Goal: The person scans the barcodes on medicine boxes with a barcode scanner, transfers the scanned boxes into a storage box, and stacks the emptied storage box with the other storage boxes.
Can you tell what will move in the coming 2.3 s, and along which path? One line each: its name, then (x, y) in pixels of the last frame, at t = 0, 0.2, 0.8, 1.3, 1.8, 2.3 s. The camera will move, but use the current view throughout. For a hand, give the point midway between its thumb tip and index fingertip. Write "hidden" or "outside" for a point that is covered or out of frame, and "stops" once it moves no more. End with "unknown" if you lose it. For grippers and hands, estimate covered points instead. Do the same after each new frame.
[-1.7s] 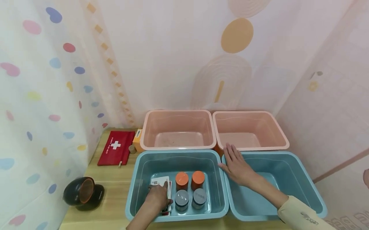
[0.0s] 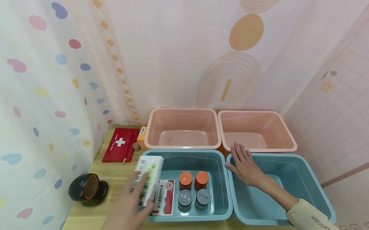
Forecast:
white and green medicine box: (147, 180) (114, 180) (108, 188) (109, 188) (106, 188) (112, 170)
left hand: (144, 185) (112, 187) (104, 197) (105, 196) (105, 195) (113, 176)

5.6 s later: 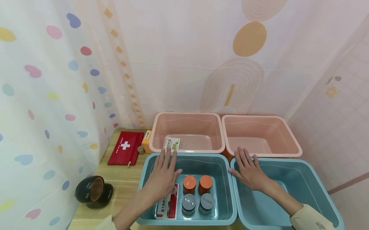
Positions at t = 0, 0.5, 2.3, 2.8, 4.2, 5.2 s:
white and red medicine box: (168, 203) (168, 203) hidden (172, 180) (111, 184) (109, 183)
left hand: (171, 160) (170, 183) unknown

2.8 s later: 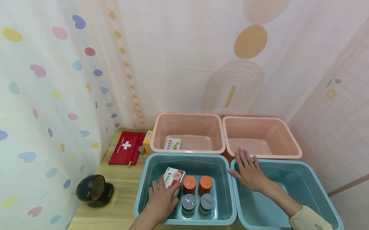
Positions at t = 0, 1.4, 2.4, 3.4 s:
white and red medicine box: (172, 180) (112, 183) (110, 182) (166, 138)
left hand: (171, 191) (115, 191) (115, 193) (160, 143)

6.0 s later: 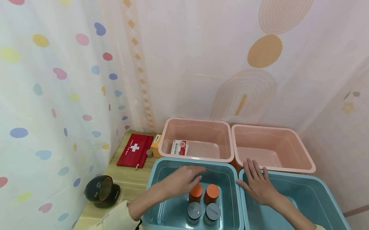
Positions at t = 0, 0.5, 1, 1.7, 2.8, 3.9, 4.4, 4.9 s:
orange bottle with orange cap: (195, 193) (195, 193) (197, 192) (191, 191) (174, 185) (114, 187) (114, 188) (122, 170)
left hand: (194, 173) (187, 187) (188, 189) (185, 190) (169, 174) (108, 177) (107, 177) (114, 159)

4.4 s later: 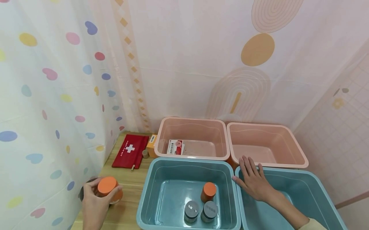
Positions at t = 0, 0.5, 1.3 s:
orange bottle with orange cap: (110, 190) (117, 171) (192, 130)
left hand: (102, 179) (109, 160) (185, 125)

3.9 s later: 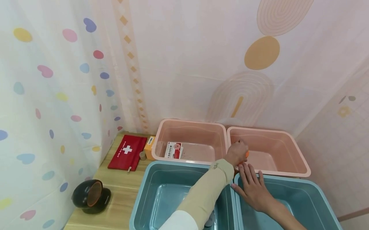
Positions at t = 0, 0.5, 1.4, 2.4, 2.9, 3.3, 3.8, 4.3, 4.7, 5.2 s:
orange bottle with orange cap: (246, 155) (243, 157) (239, 160) stops
clear bottle with gray cap: hidden hidden (188, 221) (188, 219) (189, 217) (172, 197) (125, 190) (106, 195) (105, 197) (111, 188)
left hand: (236, 154) (236, 154) (202, 152) (184, 218) (184, 216) (168, 192) (118, 181) (98, 186) (98, 189) (104, 177)

